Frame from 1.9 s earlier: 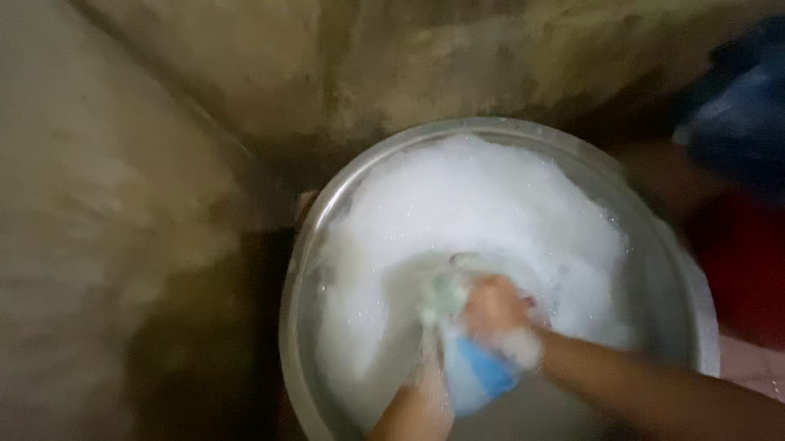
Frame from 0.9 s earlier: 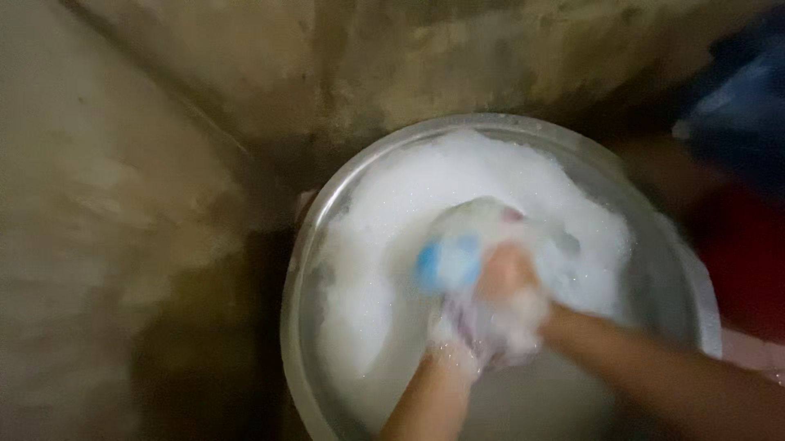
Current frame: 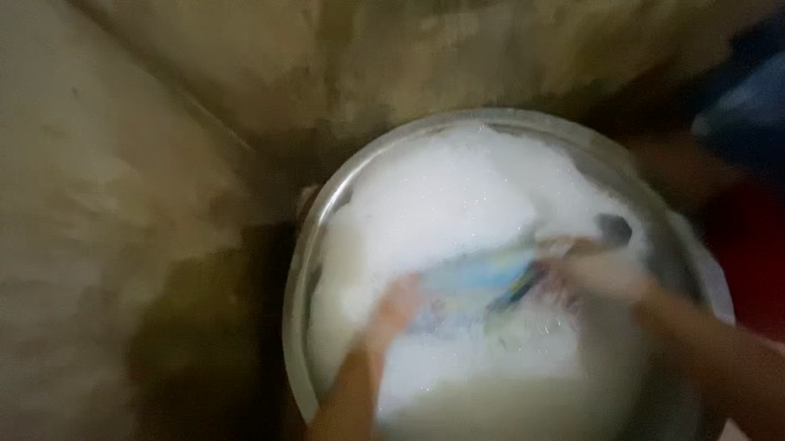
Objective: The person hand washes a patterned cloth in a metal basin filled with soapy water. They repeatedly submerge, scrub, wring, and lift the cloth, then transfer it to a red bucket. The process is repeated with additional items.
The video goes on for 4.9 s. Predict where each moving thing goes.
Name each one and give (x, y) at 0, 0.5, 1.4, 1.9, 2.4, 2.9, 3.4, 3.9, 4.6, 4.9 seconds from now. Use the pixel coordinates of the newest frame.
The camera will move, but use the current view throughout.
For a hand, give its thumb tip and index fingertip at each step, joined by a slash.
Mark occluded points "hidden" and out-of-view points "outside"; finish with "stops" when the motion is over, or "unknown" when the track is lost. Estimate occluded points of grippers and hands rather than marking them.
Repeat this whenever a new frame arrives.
multicolored patterned cloth: (481, 289) (517, 313) (531, 267) (572, 229) (569, 243) (516, 264) (538, 251) (488, 266) (494, 301) (486, 316)
left hand: (426, 283)/(421, 268) (491, 292)/(492, 276) (442, 299)/(441, 282) (475, 241)/(473, 218) (564, 216)/(564, 203) (509, 211)/(534, 215) (535, 210)/(545, 193) (534, 247)/(544, 238) (525, 295)/(544, 293) (509, 300)/(522, 295)
right hand: (523, 265)/(517, 262) (449, 280)/(449, 270) (543, 236)/(540, 243) (597, 160)/(577, 188) (642, 205)/(565, 215) (550, 257)/(517, 244) (542, 261)/(536, 226) (516, 301)/(514, 267) (485, 397)/(474, 382) (499, 384)/(496, 384)

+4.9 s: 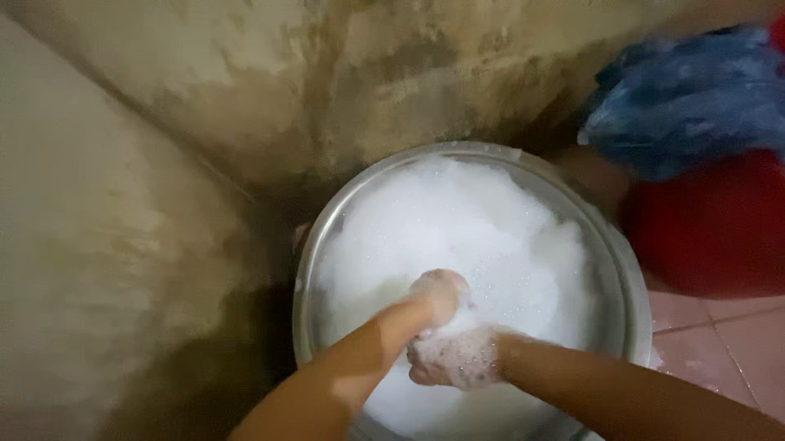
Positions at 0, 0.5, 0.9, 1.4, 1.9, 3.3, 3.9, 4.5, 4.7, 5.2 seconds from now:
multicolored patterned cloth: (451, 323) (504, 225) (507, 204) (542, 162) (732, 12) (636, 128) stops
multicolored patterned cloth: hidden hidden hidden hidden hidden hidden (460, 199) (482, 165) (467, 93) (456, 181)
left hand: (456, 301)/(467, 297) (462, 207)/(479, 178) (518, 152)/(519, 128) (594, 108)/(581, 48) (671, 75)/(651, 24) (425, 351)/(408, 317) (463, 233)/(457, 210) (372, 191)/(390, 184) (282, 54)/(310, 54) (348, 213)/(346, 209)
right hand: (450, 363)/(447, 364) (547, 221)/(528, 231) (579, 184)/(577, 167) (719, 53)/(700, 40) outside (504, 302)/(502, 294) (498, 149)/(473, 121) (624, 73)/outside outside (594, 40)/(606, 24)

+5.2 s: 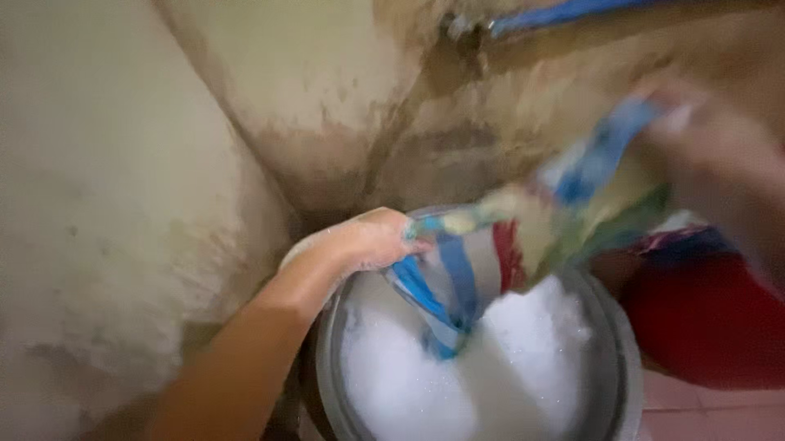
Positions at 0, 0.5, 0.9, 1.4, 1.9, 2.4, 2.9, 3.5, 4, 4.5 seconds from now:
multicolored patterned cloth: (509, 245) (455, 357) (459, 325) (450, 291) (454, 374) (466, 330) (458, 278) (460, 377) (458, 335) (451, 285)
left hand: (421, 257)/(415, 254) (441, 376)/(441, 374) (439, 312)/(449, 311) (461, 286)/(471, 285) (485, 371)/(485, 367) (455, 339)/(455, 328) (422, 250)/(438, 249) (444, 374)/(453, 357) (451, 314)/(447, 313) (415, 270)/(428, 285)
right hand: (622, 162)/(630, 151) (489, 414)/(483, 388) (466, 338)/(469, 314) (430, 297)/(436, 298) (474, 352)/(485, 353) (478, 321)/(473, 321) (440, 281)/(442, 277) (463, 339)/(462, 334) (466, 339)/(467, 322) (451, 267)/(456, 256)

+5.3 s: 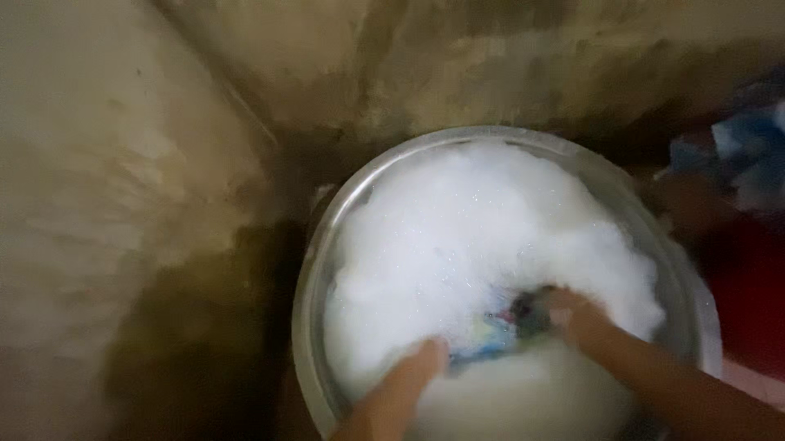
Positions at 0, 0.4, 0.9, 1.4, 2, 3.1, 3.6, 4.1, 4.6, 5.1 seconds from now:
multicolored patterned cloth: (497, 328) (498, 295) (491, 278) (490, 323) (471, 271) (469, 282) (487, 330) (480, 321) (478, 275) (473, 295)
left hand: (457, 362)/(439, 352) (444, 286)/(434, 274) (492, 249)/(513, 258) (493, 343)/(476, 345) (497, 254)/(511, 259) (411, 252)/(449, 254) (468, 271)/(491, 281) (463, 305)/(459, 313) (483, 264)/(503, 262) (397, 264)/(420, 260)
right hand: (508, 341)/(505, 301) (549, 295)/(576, 292) (468, 272)/(466, 270) (522, 315)/(529, 302) (477, 263)/(479, 243) (495, 264)/(476, 274) (493, 278)/(487, 275) (493, 338)/(490, 302) (461, 285)/(460, 271) (544, 236)/(557, 239)

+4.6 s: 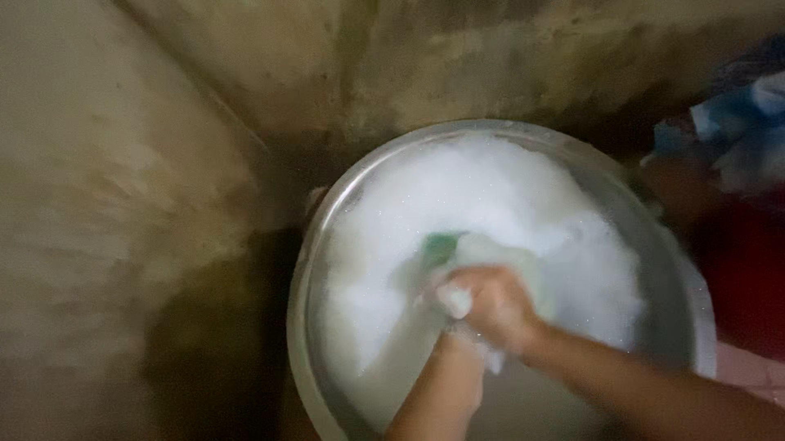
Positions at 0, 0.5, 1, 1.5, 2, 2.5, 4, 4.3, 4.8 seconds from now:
multicolored patterned cloth: (472, 269) (469, 290) (487, 266) (493, 284) (478, 279) (485, 274) (488, 292) (479, 319) (482, 291)
left hand: (477, 258)/(499, 256) (391, 263)/(414, 257) (380, 266)/(400, 256) (461, 283)/(476, 284) (428, 261)/(444, 257) (442, 257)/(458, 254) (456, 265)/(486, 260) (438, 286)/(461, 286) (441, 270)/(434, 279)
right hand: (453, 280)/(452, 266) (537, 227)/(552, 230) (530, 278)/(527, 268) (464, 294)/(455, 291) (489, 309)/(506, 284) (484, 262)/(471, 258) (449, 284)/(441, 275) (471, 277)/(475, 276) (521, 272)/(530, 275)

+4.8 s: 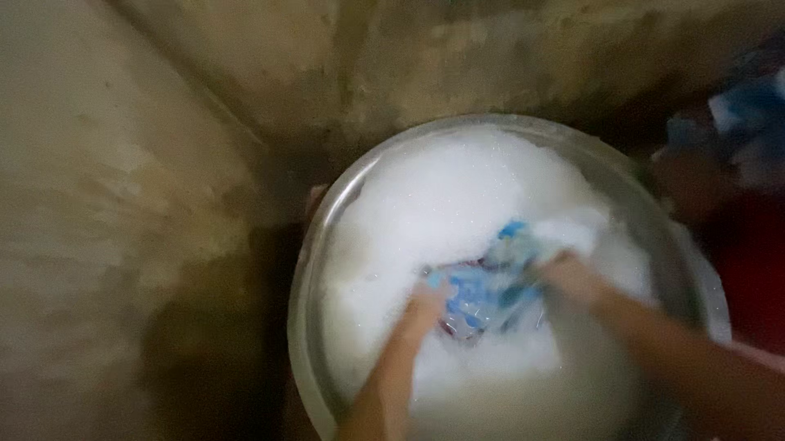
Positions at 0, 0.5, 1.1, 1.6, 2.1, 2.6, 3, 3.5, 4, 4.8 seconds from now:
multicolored patterned cloth: (485, 288) (497, 284) (472, 262) (485, 269) (486, 293) (475, 282) (476, 291) (460, 279) (485, 300) (459, 290)
left hand: (443, 268)/(436, 277) (473, 264)/(492, 265) (462, 291)/(458, 305) (466, 255)/(488, 264) (450, 290)/(449, 243) (425, 228)/(407, 207) (450, 317)/(438, 294) (445, 262)/(467, 255) (451, 276)/(457, 276) (462, 258)/(483, 254)
right hand: (524, 268)/(533, 271) (450, 293)/(449, 275) (486, 275)/(499, 270) (451, 295)/(452, 283) (469, 269)/(478, 283) (535, 277)/(546, 280) (508, 323)/(513, 314) (464, 275)/(461, 258) (500, 251)/(504, 254) (451, 294)/(446, 275)

